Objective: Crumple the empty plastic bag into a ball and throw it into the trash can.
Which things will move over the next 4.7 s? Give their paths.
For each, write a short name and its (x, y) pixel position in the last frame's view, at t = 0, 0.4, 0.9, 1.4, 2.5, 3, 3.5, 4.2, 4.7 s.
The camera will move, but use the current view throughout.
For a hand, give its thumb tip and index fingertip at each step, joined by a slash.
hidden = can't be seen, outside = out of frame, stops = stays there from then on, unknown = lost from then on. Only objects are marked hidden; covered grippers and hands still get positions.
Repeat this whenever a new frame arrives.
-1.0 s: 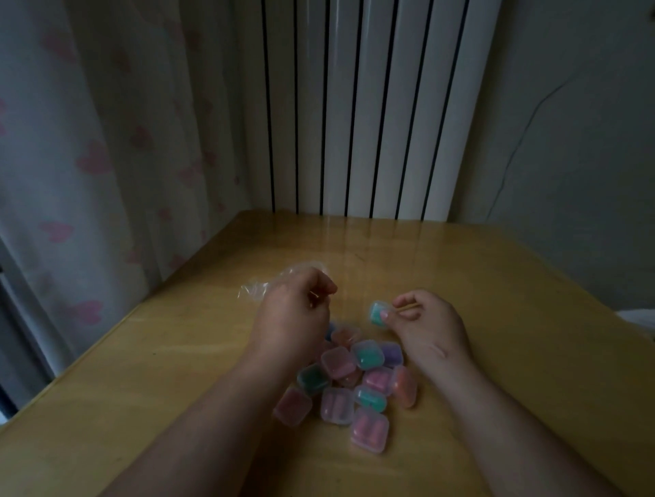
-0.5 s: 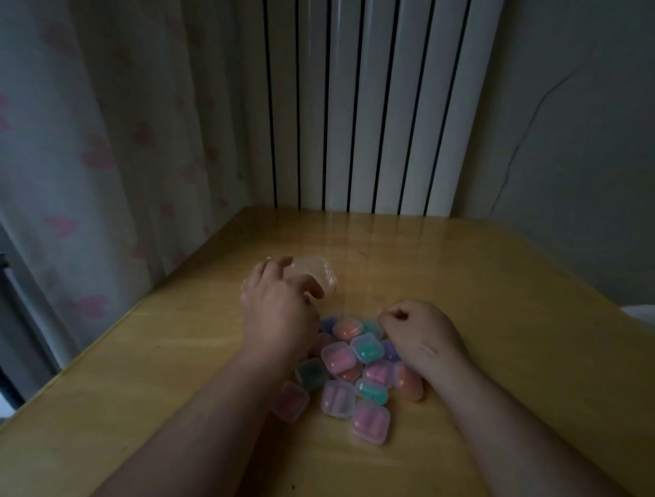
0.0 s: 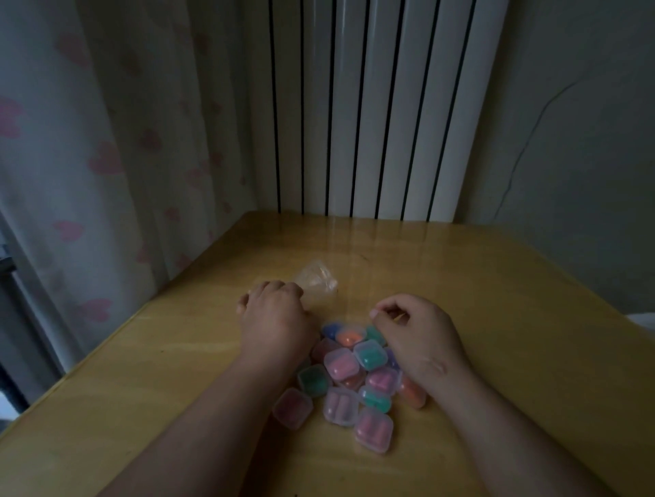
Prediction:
clear plastic bag: (312, 281) (353, 255) (363, 286) (361, 283) (353, 288) (423, 299) hidden hidden hidden
left hand: (309, 303)/(301, 283) (327, 274)/(331, 250) (348, 280)/(355, 253) (339, 279)/(336, 266) (353, 289)/(349, 286) (369, 279)/(381, 255) (581, 327)/(585, 321) unknown
right hand: (373, 307)/(372, 313) (355, 311)/(366, 252) (375, 296)/(362, 297) (353, 300)/(348, 264) (358, 288)/(355, 270) (391, 268)/(392, 263) (615, 349)/(638, 346) unknown

